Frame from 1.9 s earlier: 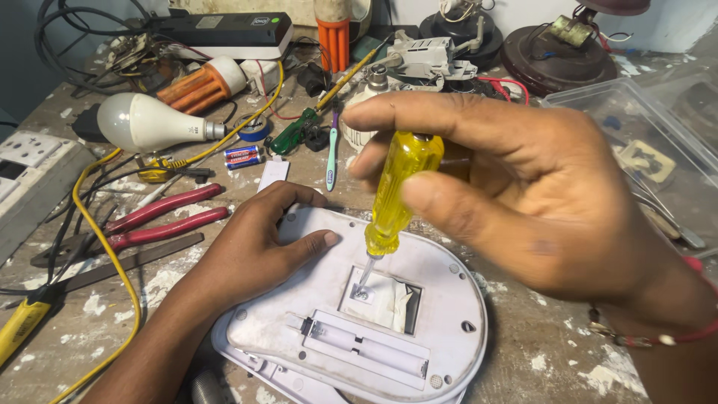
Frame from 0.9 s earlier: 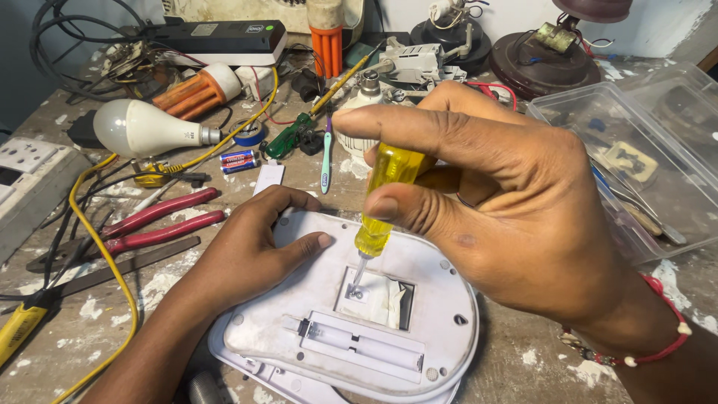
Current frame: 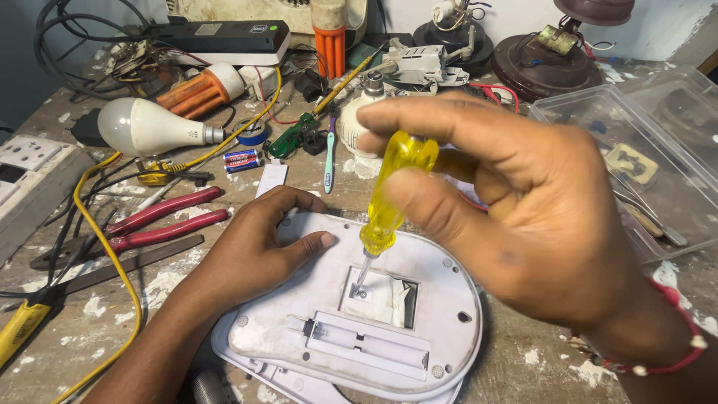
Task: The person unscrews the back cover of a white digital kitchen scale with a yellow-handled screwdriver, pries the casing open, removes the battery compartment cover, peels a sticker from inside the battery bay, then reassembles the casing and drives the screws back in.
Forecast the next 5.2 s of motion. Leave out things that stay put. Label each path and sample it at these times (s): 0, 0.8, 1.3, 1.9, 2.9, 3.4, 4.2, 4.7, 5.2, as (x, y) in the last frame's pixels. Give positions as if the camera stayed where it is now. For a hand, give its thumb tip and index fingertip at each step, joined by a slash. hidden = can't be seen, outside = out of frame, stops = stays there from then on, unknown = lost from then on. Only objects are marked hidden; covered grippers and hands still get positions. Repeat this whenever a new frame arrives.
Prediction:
yellow-handled screwdriver: (388, 206) (381, 216) (398, 206) (383, 211) (382, 213) (374, 205) (388, 214) (394, 220) (395, 213)
right hand: (404, 190)/(377, 119) (399, 210)/(372, 140) (402, 195)/(374, 117) (369, 229)/(352, 151) (405, 207)/(368, 149) (396, 188)/(363, 121) (406, 204)/(370, 145) (409, 217)/(377, 156) (411, 208)/(380, 129)

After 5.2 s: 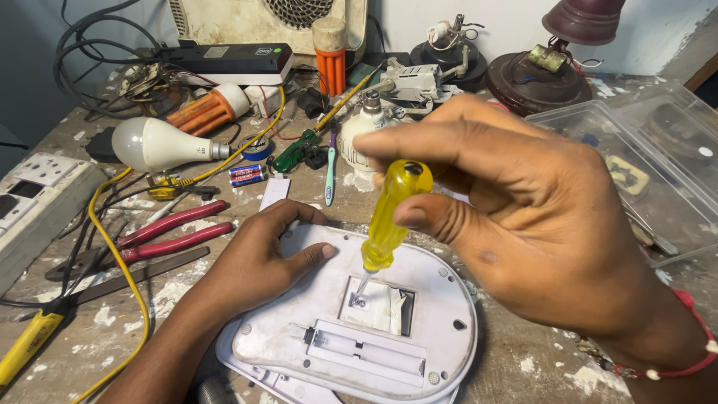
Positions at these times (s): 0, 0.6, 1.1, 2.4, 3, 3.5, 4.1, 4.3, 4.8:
right hand: (402, 221)/(373, 150) (379, 233)/(358, 159) (389, 216)/(371, 148) (377, 221)/(378, 156) (375, 218)/(369, 144) (371, 224)/(359, 152) (376, 229)/(358, 157) (400, 207)/(370, 149) (376, 246)/(350, 167)

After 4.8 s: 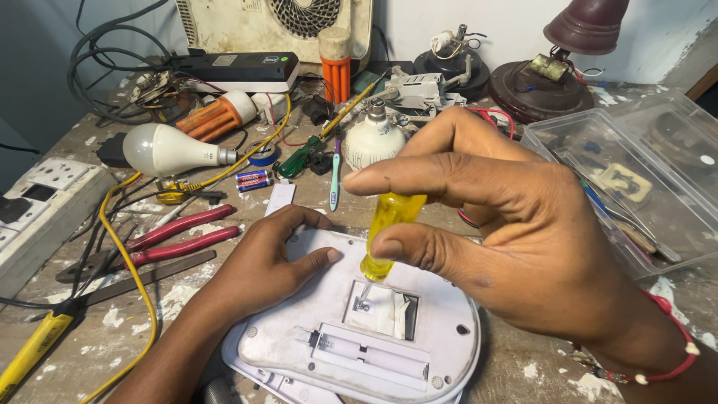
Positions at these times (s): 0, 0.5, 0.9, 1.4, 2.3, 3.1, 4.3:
right hand: (381, 250)/(356, 174) (424, 221)/(381, 166) (404, 234)/(380, 141) (385, 233)/(373, 158) (406, 220)/(386, 149) (406, 206)/(393, 150) (408, 235)/(383, 166)

